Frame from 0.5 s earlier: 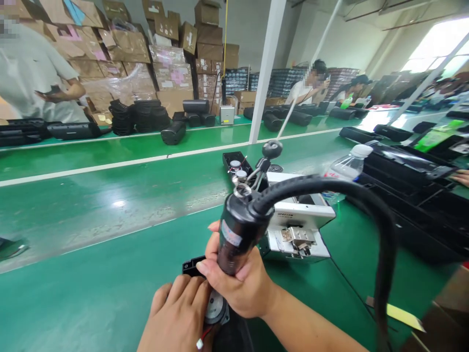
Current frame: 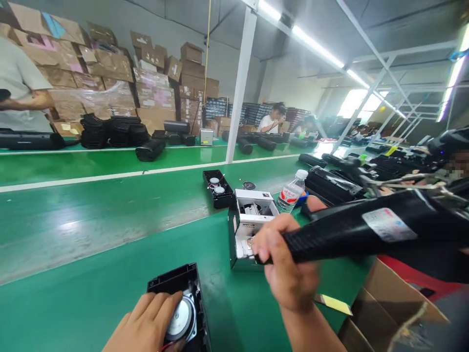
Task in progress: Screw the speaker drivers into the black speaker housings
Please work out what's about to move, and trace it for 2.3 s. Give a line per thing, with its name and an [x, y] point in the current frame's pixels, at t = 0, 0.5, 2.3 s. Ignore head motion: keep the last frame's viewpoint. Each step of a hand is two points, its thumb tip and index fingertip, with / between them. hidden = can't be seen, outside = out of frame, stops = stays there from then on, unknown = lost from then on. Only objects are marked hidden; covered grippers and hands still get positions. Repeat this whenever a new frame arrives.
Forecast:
black electric screwdriver: [355, 230] [303, 223] [261, 298]
right hand: [270, 230]/[303, 201] [261, 235]/[279, 213] [196, 315]/[215, 277]

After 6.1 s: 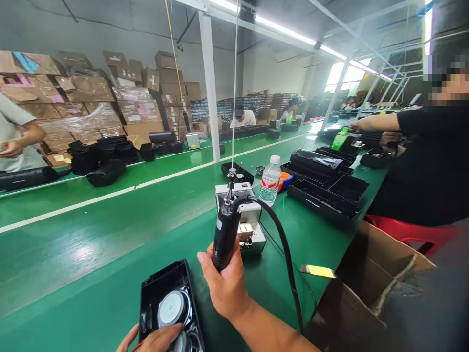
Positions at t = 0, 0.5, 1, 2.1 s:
black electric screwdriver: [226, 233] [233, 235] [274, 195] [232, 228]
right hand: [203, 252]/[213, 243] [210, 247]/[218, 245] [237, 207]/[252, 198] [187, 264]/[192, 243]

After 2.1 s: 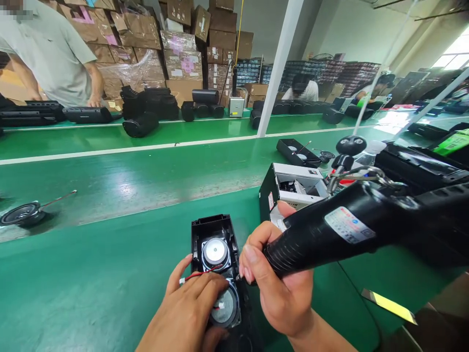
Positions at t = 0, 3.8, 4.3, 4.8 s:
black electric screwdriver: [333, 230] [356, 337] [350, 323] outside
black speaker housing: [220, 282] [228, 294] [227, 299] [218, 271]
left hand: [201, 324]/[231, 288] [216, 324]/[234, 294] [219, 285]/[232, 282] [233, 276]/[251, 257]
right hand: [249, 249]/[257, 225] [270, 320]/[302, 275] [242, 330]/[257, 298] [343, 323]/[324, 268]

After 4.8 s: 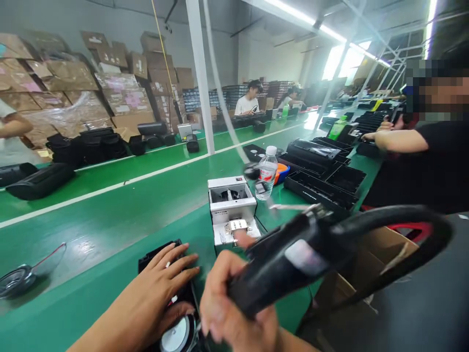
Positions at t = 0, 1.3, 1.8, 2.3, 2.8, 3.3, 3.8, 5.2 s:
black electric screwdriver: [286, 264] [294, 186] [277, 184] [266, 184] [234, 222] [235, 240] [229, 248] [296, 188]
black speaker housing: [170, 303] hidden hidden [188, 323] [189, 337] [186, 344] [186, 344] hidden
round silver speaker driver: [177, 335] hidden hidden [188, 330] [188, 332] [186, 332] [185, 332] hidden
right hand: [210, 299]/[216, 262] [241, 204]/[271, 167] [234, 203]/[254, 175] [226, 209]/[240, 190] [184, 258]/[212, 208] [180, 282]/[183, 273] [176, 290]/[179, 287] [235, 205]/[261, 176]

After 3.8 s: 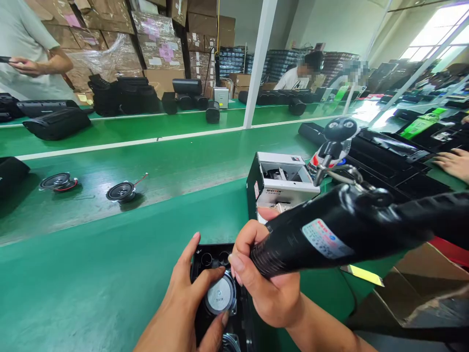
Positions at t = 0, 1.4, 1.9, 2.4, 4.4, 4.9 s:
black electric screwdriver: [311, 235] outside [378, 203] hidden outside [443, 225]
black speaker housing: [221, 305] hidden hidden [218, 305] hidden [201, 281]
round silver speaker driver: [230, 345] hidden hidden [220, 347] hidden [206, 313]
round silver speaker driver: [221, 294] hidden hidden [215, 278] hidden [197, 258]
right hand: [233, 259]/[240, 259] [337, 183]/[401, 151] [310, 212]/[338, 178] unknown

